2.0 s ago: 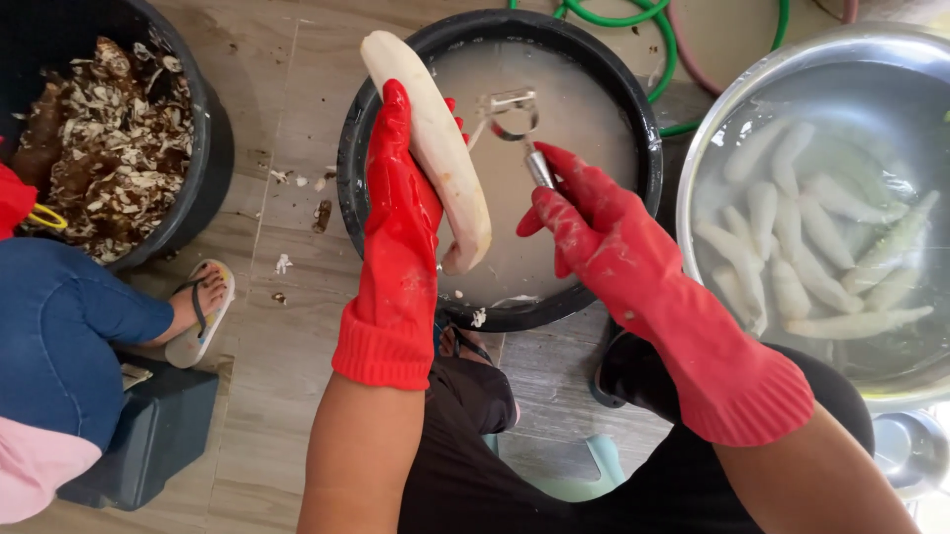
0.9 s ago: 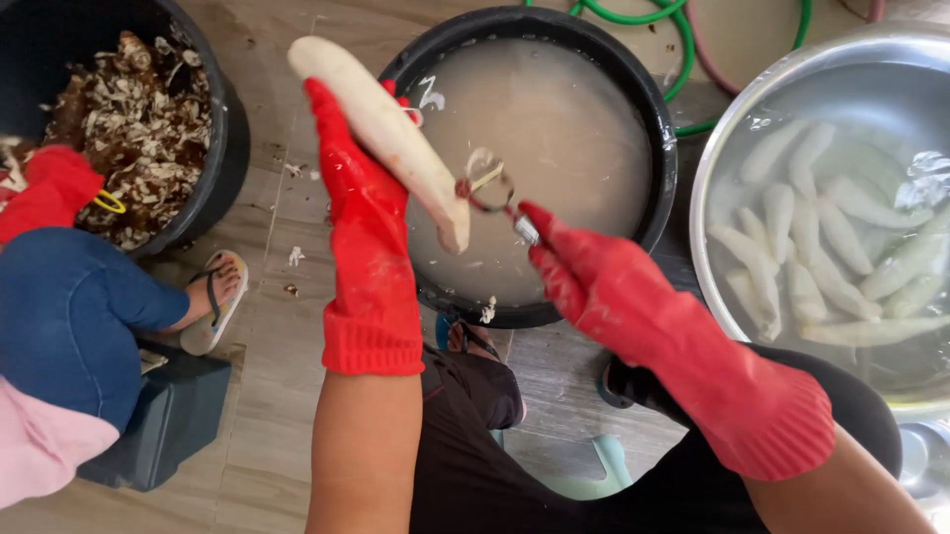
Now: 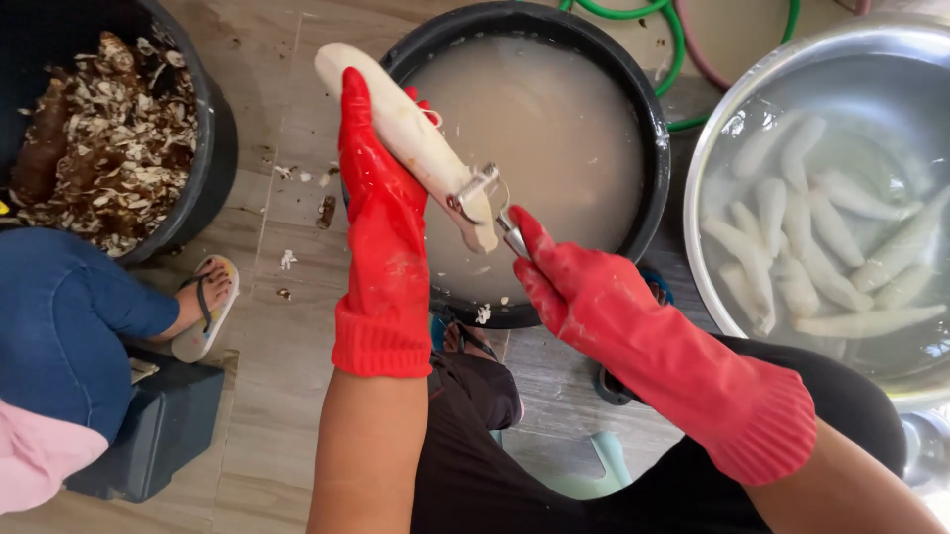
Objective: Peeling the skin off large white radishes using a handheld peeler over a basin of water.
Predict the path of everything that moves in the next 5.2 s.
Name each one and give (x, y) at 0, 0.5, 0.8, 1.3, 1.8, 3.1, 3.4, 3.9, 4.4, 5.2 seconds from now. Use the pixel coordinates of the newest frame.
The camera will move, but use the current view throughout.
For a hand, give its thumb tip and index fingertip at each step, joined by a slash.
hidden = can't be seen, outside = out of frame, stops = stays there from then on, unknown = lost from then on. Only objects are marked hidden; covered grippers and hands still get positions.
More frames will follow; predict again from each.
long curved white radish: (413, 141) (409, 146) (391, 149) (454, 140) (403, 142) (420, 144) (456, 158) (439, 149) (423, 147) (397, 151)
metal Y-shaped peeler: (497, 220) (487, 226) (517, 234) (508, 165) (511, 202) (498, 239) (551, 121) (507, 252) (502, 227) (516, 256)
left hand: (349, 77)/(410, 93) (330, 88)/(381, 107) (297, 88)/(364, 89) (427, 83)/(451, 80) (348, 77)/(402, 78) (381, 74)/(426, 85) (427, 91)/(451, 85) (407, 89)/(447, 96) (384, 80)/(428, 78) (361, 95)/(396, 92)
right hand: (539, 275)/(526, 230) (536, 291)/(511, 229) (556, 248)/(541, 227) (538, 220)/(526, 174) (544, 252)/(519, 203) (551, 245)/(520, 233) (572, 178)/(558, 137) (547, 267)/(524, 235) (550, 250)/(522, 222) (583, 294)/(536, 255)

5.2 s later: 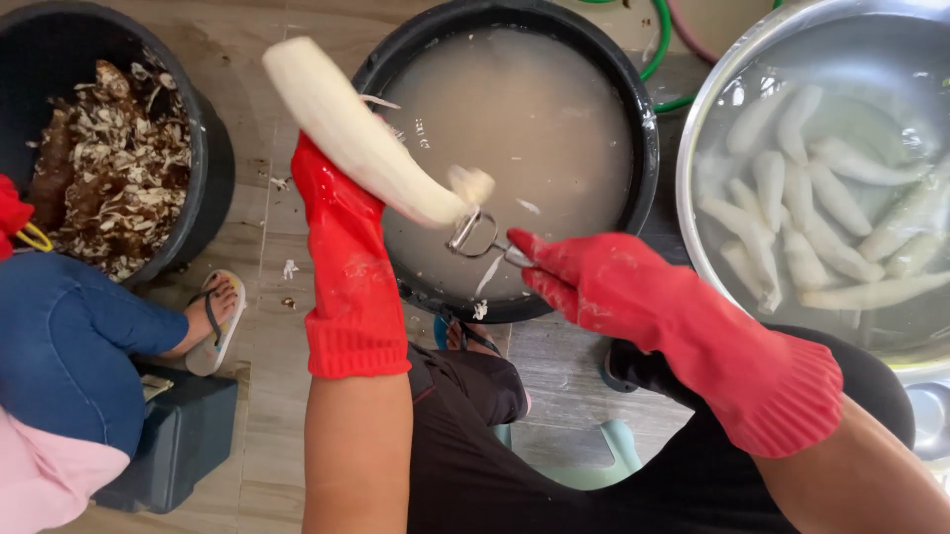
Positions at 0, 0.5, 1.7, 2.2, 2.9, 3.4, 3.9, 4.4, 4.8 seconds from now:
long curved white radish: (371, 153) hidden hidden hidden (521, 176) (498, 206) (478, 155) (510, 142) (485, 121)
metal Y-shaped peeler: (499, 248) (540, 220) (733, 149) (713, 155) (685, 160) (657, 131) (620, 93) (584, 71) (564, 95)
left hand: (329, 100)/(364, 94) (420, 103)/(425, 96) (472, 187)/(451, 167) (470, 228)/(466, 223) (477, 197)/(469, 148) (529, 183)/(516, 170) (530, 196)/(506, 162) (517, 206)/(498, 147) (490, 184)/(457, 127)
right hand: (567, 281)/(520, 245) (554, 223)/(544, 213) (764, 205)/(756, 143) (741, 210)/(738, 134) (716, 202)/(707, 145) (702, 177)/(677, 203) (622, 135)/(613, 96) (584, 130)/(592, 85) (564, 154)/(572, 122)

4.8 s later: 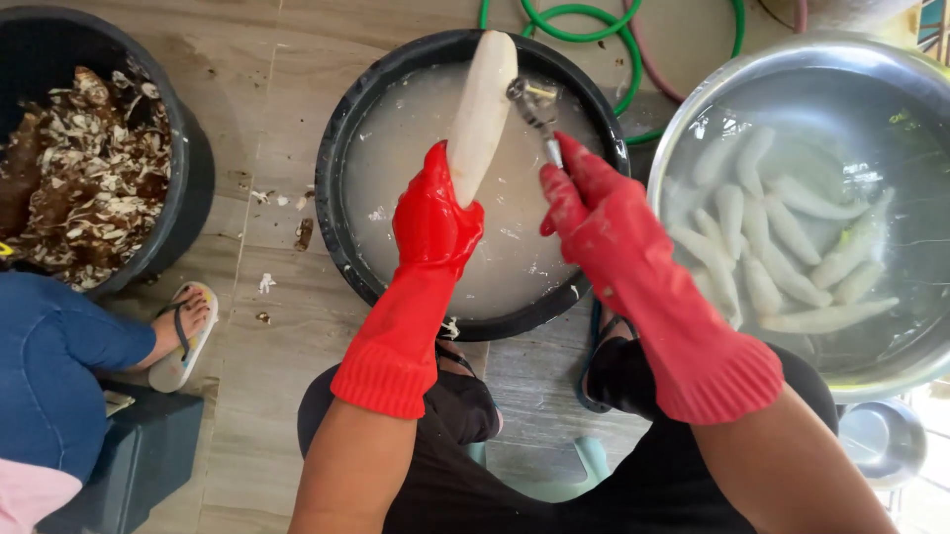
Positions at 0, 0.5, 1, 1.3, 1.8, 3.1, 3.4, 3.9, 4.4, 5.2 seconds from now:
long curved white radish: (471, 148) (475, 156) (453, 147) (454, 162) (470, 185) (452, 176) (457, 182) (453, 181) (445, 170) (458, 173)
metal Y-shaped peeler: (545, 129) (551, 123) (572, 127) (574, 111) (531, 148) (505, 197) (518, 178) (506, 185) (500, 198) (505, 175)
left hand: (473, 207)/(444, 152) (467, 206)/(441, 143) (486, 198)/(435, 129) (485, 216)/(445, 148) (491, 216)/(476, 160) (445, 195)/(447, 152) (446, 192)/(439, 159) (439, 194)/(432, 178) (446, 202)/(457, 144) (465, 201)/(451, 124)
right hand: (544, 182)/(551, 153) (546, 162)/(557, 139) (567, 170)/(579, 150) (574, 152)/(581, 129) (558, 193)/(551, 157) (528, 237)/(517, 212) (537, 214)/(537, 183) (531, 219)/(527, 192) (514, 234)/(512, 215) (527, 211)/(529, 185)

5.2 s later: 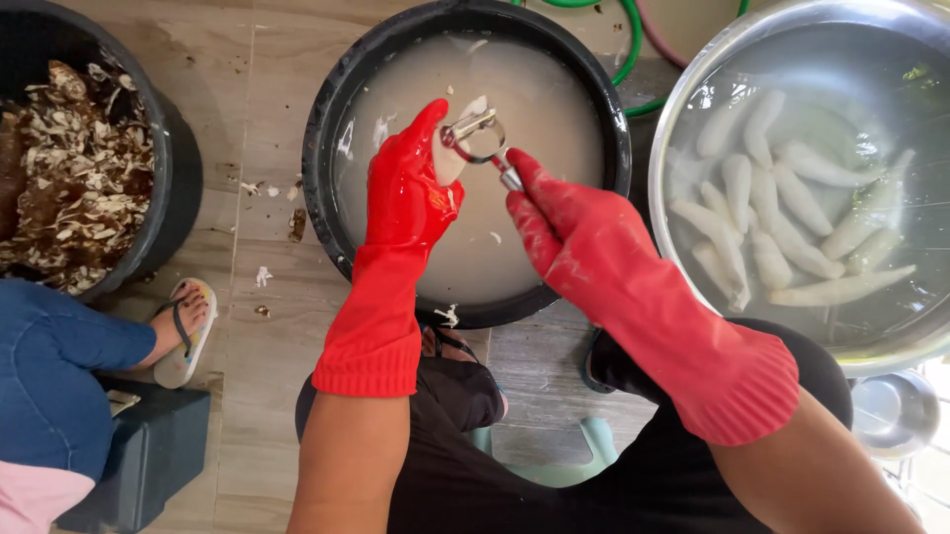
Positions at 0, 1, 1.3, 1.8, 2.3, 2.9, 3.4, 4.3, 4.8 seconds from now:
long curved white radish: (448, 156) (415, 208) (420, 205) (482, 172) (440, 151) (439, 143) (449, 137) (450, 160) (454, 159)
metal Y-shaped peeler: (496, 157) (565, 124) (532, 161) (569, 67) (495, 188) (492, 205) (494, 200) (565, 69) (549, 84)
left hand: (457, 185)/(438, 102) (382, 191)/(357, 71) (355, 112)/(345, 85) (458, 163)/(472, 131) (414, 154)/(431, 121) (425, 118)/(415, 94) (430, 125)/(415, 96) (429, 138)/(428, 105) (422, 149)/(447, 113)
right hand: (520, 195)/(522, 166) (587, 154)/(569, 162) (550, 175)/(520, 195) (575, 118)/(574, 92) (525, 212)/(517, 183) (516, 233)/(513, 201) (518, 223)/(518, 189) (561, 124)/(562, 97) (556, 151)/(551, 124)

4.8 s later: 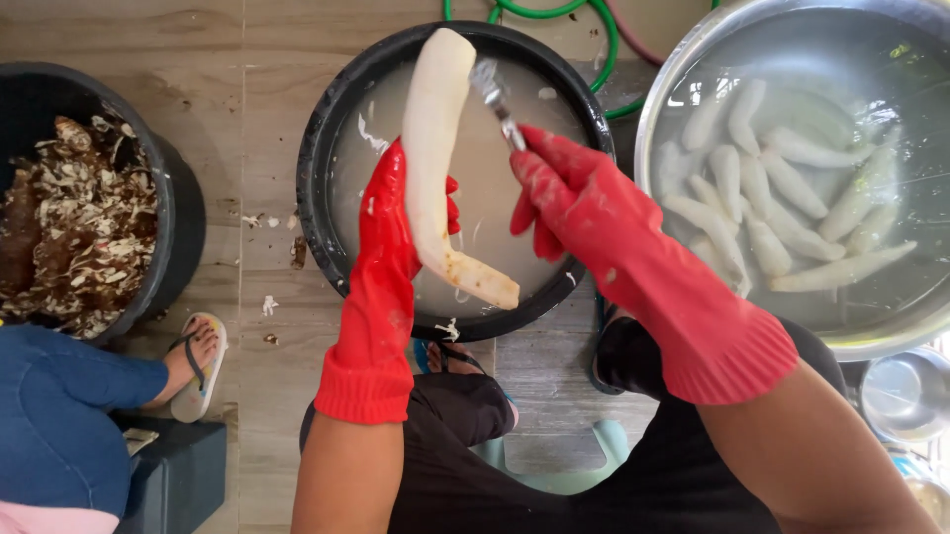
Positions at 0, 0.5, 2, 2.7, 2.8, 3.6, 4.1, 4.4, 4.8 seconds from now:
long curved white radish: (426, 185) (424, 176) (465, 181) (437, 169) (430, 171) (426, 158) (455, 178) (478, 180) (439, 165)
metal Y-shaped peeler: (500, 110) (487, 168) (530, 102) (475, 208) (476, 232) (471, 209) (535, 106) (542, 81) (516, 140)
left hand: (393, 180)/(416, 142) (382, 171)/(394, 140) (438, 168)/(484, 200) (423, 162)/(433, 157) (408, 160)/(425, 155) (404, 149)/(406, 135) (455, 174)/(472, 185) (469, 168)/(486, 179) (425, 155)/(445, 167)
right hand: (513, 172)/(510, 145) (500, 211)/(499, 184) (525, 155)/(535, 126) (496, 234)/(493, 207) (507, 246)/(500, 220) (505, 231)/(491, 205) (549, 145)/(550, 111) (550, 130)/(557, 84) (535, 177)/(526, 149)

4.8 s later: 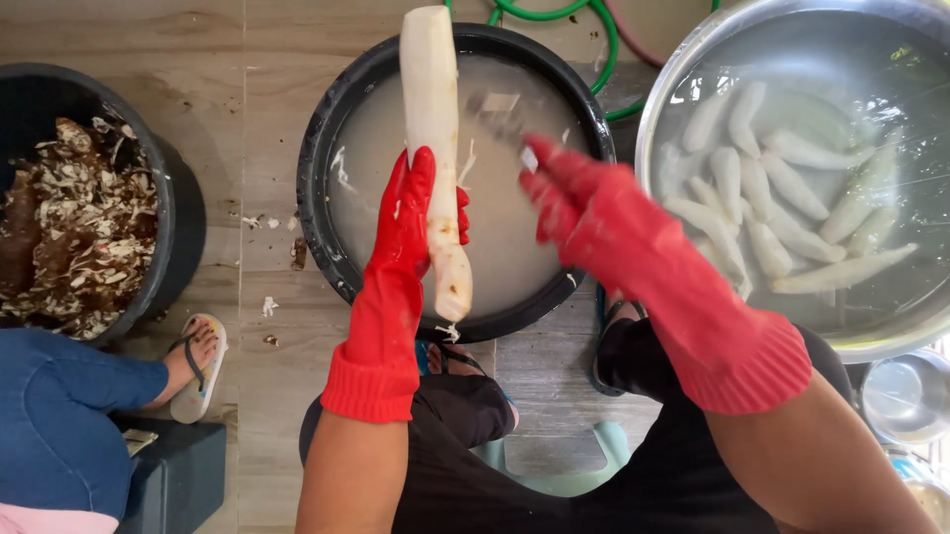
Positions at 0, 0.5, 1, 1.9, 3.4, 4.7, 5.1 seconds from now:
long curved white radish: (439, 163) (437, 154) (431, 161) (447, 165) (426, 167) (389, 166) (391, 164)
metal Y-shaped peeler: (517, 138) (487, 176) (478, 202) (506, 105) (473, 150) (458, 226) (457, 243)
left hand: (425, 152)/(445, 165) (465, 167)/(423, 129) (462, 188)/(411, 131) (461, 213)/(462, 156) (394, 141)/(438, 135) (370, 148)/(403, 142) (383, 154)/(378, 108)
right hand: (535, 175)/(526, 147) (537, 140)/(542, 102) (513, 163)/(514, 140) (510, 164)/(514, 133) (481, 196)/(484, 161) (490, 248)/(475, 215) (492, 266)/(471, 226)

